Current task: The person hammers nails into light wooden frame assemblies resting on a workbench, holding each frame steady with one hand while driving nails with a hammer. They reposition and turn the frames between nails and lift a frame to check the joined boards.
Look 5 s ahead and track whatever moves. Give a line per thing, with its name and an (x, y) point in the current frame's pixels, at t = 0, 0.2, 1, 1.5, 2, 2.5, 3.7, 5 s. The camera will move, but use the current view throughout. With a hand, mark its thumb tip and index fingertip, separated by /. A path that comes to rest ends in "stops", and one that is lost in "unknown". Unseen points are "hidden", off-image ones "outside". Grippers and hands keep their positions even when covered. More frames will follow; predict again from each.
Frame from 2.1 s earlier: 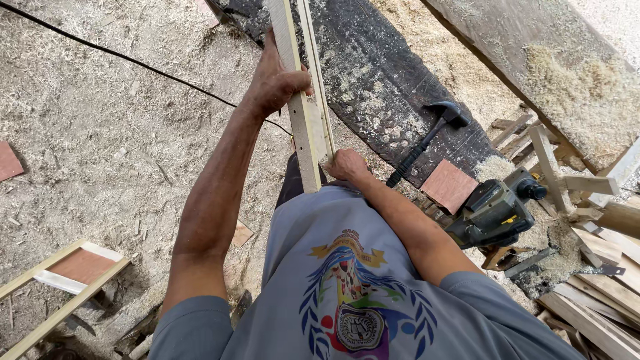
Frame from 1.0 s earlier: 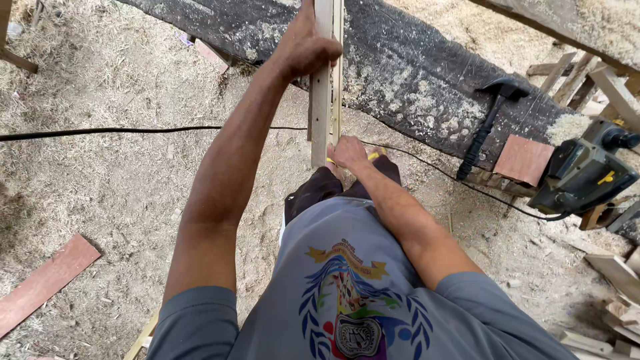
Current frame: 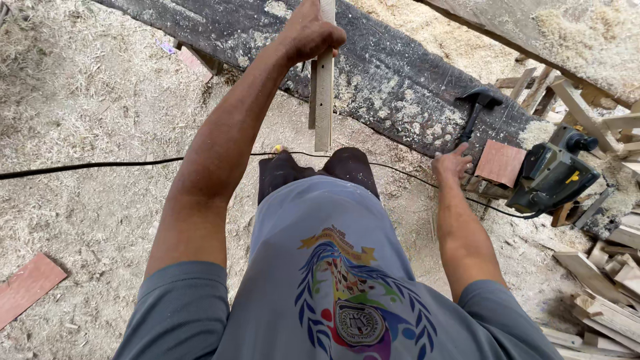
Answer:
light wooden frame assembly: (324, 75) (323, 84) (326, 78) (328, 83) (325, 82) (324, 83) (268, 58) (254, 6)
black claw hammer: (470, 122) (465, 130) (357, 126) (350, 138) (344, 139) (349, 138) (354, 122) (325, 89)
left hand: (333, 40)/(332, 24) (337, 37)/(333, 41) (343, 39)/(339, 39) (349, 38)/(341, 40) (351, 34)/(341, 38) (349, 33)/(340, 40) (291, 28)/(292, 18) (230, 75)/(221, 40)
right hand: (437, 151)/(475, 140) (441, 155)/(475, 145) (370, 152)/(373, 163) (356, 154)/(365, 168) (350, 158)/(358, 171) (353, 162)/(357, 168) (356, 144)/(359, 160) (342, 96)/(359, 103)

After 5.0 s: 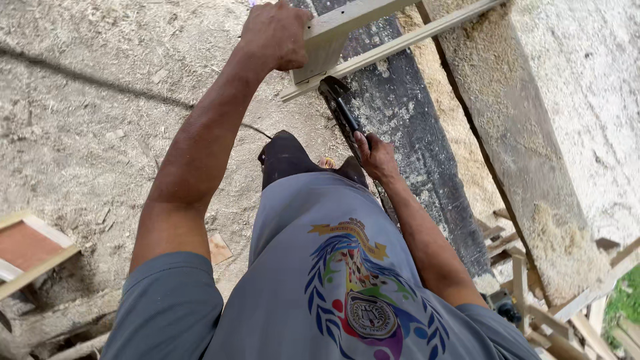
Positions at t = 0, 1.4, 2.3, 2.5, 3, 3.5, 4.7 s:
light wooden frame assembly: (345, 25) (382, 2) outside outside outside (405, 14) outside
black claw hammer: (347, 120) (346, 102) (350, 88) (337, 80) (342, 85) (335, 93) (345, 87)
left hand: (289, 56)/(302, 26) (288, 53)/(294, 18) (295, 21)/outside (291, 22)/outside (298, 23)/outside outside outside
right hand: (357, 134)/(364, 149) (353, 113)/(364, 127) (359, 109)/(365, 125) (346, 100)/(354, 114) (348, 101)/(355, 117) (342, 106)/(353, 123) (352, 111)/(355, 126)

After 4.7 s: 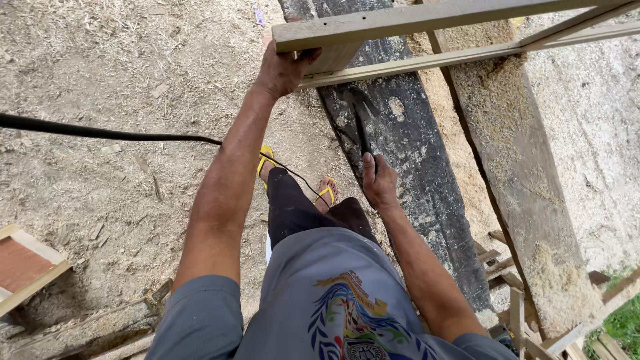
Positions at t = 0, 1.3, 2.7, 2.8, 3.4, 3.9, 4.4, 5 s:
light wooden frame assembly: (410, 20) (406, 27) (410, 23) (406, 27) (402, 19) (416, 19) (408, 32) (399, 32)
black claw hammer: (361, 130) (371, 134) (353, 109) (363, 106) (372, 85) (376, 80) (360, 124) (336, 115)
left hand: (326, 48)/(317, 25) (316, 62)/(308, 51) (310, 57)/(298, 34) (312, 61)/(299, 40) (308, 48)/(295, 27) (313, 45)/(293, 39) (315, 64)/(295, 54) (318, 60)/(301, 50)
right hand: (367, 156)/(369, 167) (371, 149)/(376, 166) (361, 130)/(366, 146) (368, 126)/(369, 144) (373, 94)/(376, 116) (376, 88)/(385, 113) (371, 144)/(378, 157) (343, 133)/(351, 144)

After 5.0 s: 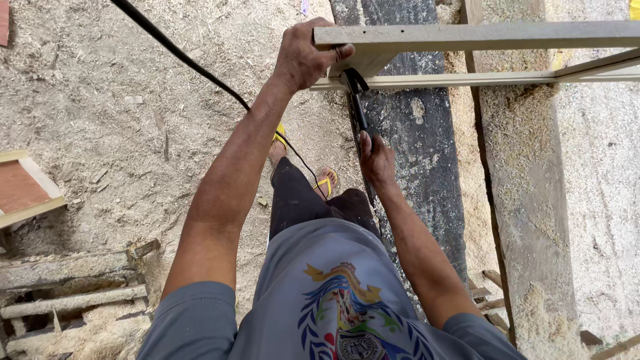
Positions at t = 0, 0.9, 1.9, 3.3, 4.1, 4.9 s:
light wooden frame assembly: (440, 37) (413, 49) (385, 57) (419, 45) (411, 35) (410, 29)
black claw hammer: (359, 112) (353, 130) (390, 166) (375, 137) (379, 126) (377, 128)
left hand: (355, 48)/(340, 37) (346, 61)/(339, 44) (331, 82)/(323, 57) (333, 66)/(331, 42) (328, 60)/(319, 33) (332, 73)/(322, 46)
right hand: (362, 131)/(367, 145) (351, 146)/(353, 161) (378, 181)/(386, 189) (370, 156)/(372, 163) (375, 147)/(371, 157) (377, 149)/(371, 162)

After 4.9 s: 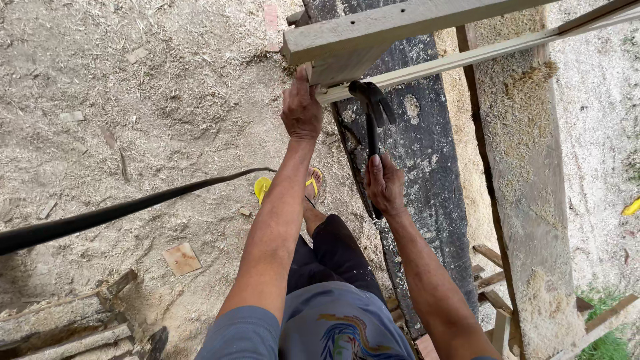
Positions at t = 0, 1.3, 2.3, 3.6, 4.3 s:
light wooden frame assembly: (405, 20) (412, 46) (426, 47) (443, 58) (433, 62)
black claw hammer: (372, 135) (352, 139) (408, 196) (382, 158) (398, 159)
left hand: (315, 76)/(302, 48) (310, 78)/(302, 47) (310, 73)/(301, 42) (310, 77)/(306, 63) (308, 80)/(306, 73)
right hand: (375, 159)/(369, 172) (353, 161)/(350, 170) (375, 201)/(361, 187) (376, 176)/(372, 185) (388, 172)/(402, 173)

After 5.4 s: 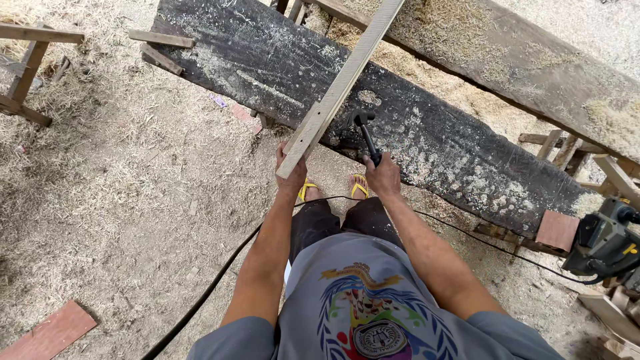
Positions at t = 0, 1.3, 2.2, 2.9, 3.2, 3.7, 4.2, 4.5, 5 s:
light wooden frame assembly: (340, 88) (334, 71) (334, 89) (333, 103) (332, 103) (314, 126) (304, 127) (301, 133) (294, 134)
black claw hammer: (368, 140) (384, 151) stops
left hand: (303, 145)/(295, 133) (325, 127)/(304, 98) (320, 124)/(323, 87) (328, 125)/(326, 92) (325, 120)/(322, 94) (306, 109)/(308, 90) (276, 112)/(274, 100) (272, 113)/(266, 109) (267, 103)/(258, 100)
right hand: (364, 154)/(377, 158) (320, 150)/(320, 114) (285, 168)/(314, 149) (303, 172)/(321, 162) (311, 176)/(329, 168) (319, 179)/(343, 169) (326, 182)/(359, 171) (321, 183)/(357, 171) (334, 181)/(348, 170)

